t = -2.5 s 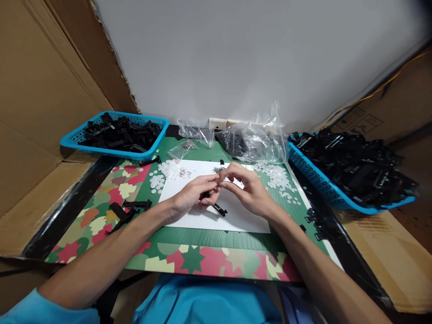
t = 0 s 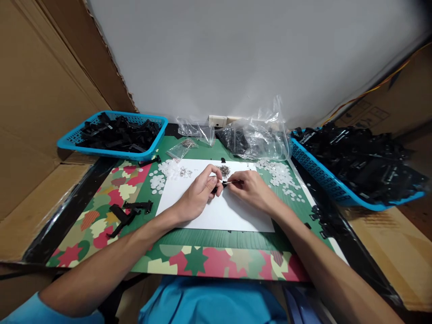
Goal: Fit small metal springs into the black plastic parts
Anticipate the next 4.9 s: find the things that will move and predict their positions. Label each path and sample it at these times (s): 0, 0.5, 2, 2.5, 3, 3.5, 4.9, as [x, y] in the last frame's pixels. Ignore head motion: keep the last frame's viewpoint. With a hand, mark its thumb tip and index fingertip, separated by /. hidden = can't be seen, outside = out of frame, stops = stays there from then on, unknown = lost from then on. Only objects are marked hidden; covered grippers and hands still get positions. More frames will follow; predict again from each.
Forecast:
black plastic part: [219, 186] [218, 187] [217, 187] [217, 187] [218, 188] [219, 175] hidden
left hand: [221, 176]/[221, 181] [221, 176]/[221, 182] [217, 174]/[219, 179] [218, 174]/[219, 180] [217, 171]/[214, 176] [214, 166]/[208, 163] [215, 175]/[219, 178]
right hand: [231, 184]/[227, 188] [232, 184]/[229, 192] [234, 167]/[232, 181] [230, 173]/[233, 187] [229, 175]/[229, 187] [236, 168]/[227, 171] [347, 119]/[340, 121]

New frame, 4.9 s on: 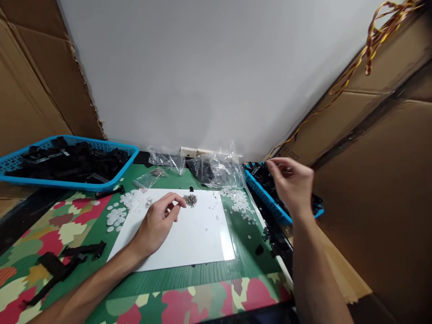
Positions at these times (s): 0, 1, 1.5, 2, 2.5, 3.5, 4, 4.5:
small pile of black plastic parts: [64, 265] [64, 265] [64, 265] [64, 265] [64, 265] [18, 221] outside outside
left hand: [182, 205]/[186, 208] [87, 161]/[77, 164] [110, 160]/[91, 152] [109, 157]/[94, 154] [92, 164]/[89, 154] [31, 220]/[30, 211] [100, 200]/[101, 201] outside
right hand: [270, 163]/[269, 164] [218, 204]/[203, 193] [217, 206]/[202, 196] [216, 206]/[199, 198] [215, 206]/[201, 202] [213, 205]/[203, 203] [214, 205]/[205, 204] [210, 206]/[202, 206]

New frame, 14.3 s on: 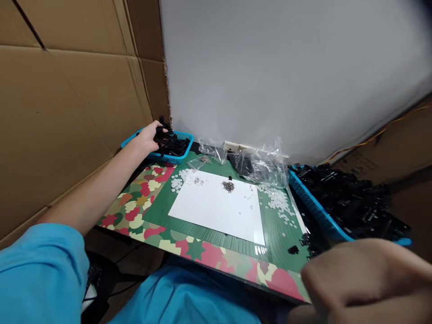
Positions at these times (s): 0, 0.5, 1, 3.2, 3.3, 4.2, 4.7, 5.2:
handful of black plastic parts: [164, 133] [181, 170] [217, 198] [224, 208] stops
left hand: [164, 126]/[160, 126] [186, 156]/[181, 156] [225, 184]/[226, 182] [221, 176]/[223, 182] [222, 181]/[222, 188] [218, 173]/[220, 182] [224, 178]/[225, 179] [225, 178]/[227, 179]

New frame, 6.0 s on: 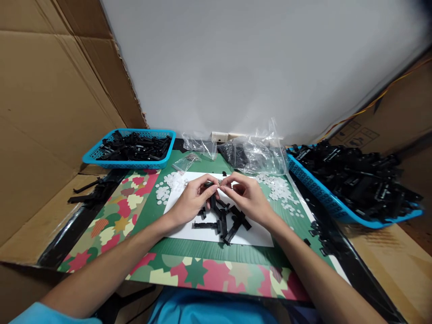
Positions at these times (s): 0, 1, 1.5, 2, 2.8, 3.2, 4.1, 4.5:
black plastic part: [211, 187] [216, 177] [220, 180] [221, 181] [220, 183] [222, 180] [221, 187] [217, 190]
left hand: [221, 186]/[220, 188] [215, 182]/[220, 177] [222, 192]/[223, 182] [220, 193]/[222, 185] [223, 198]/[222, 191] [221, 189]/[224, 188] [220, 189]/[222, 184] [217, 192]/[221, 186]
right hand: [221, 185]/[221, 189] [227, 185]/[226, 186] [231, 190]/[227, 190] [230, 192]/[226, 192] [233, 192]/[222, 196] [225, 197]/[223, 180] [228, 189]/[225, 191] [231, 180]/[224, 185]

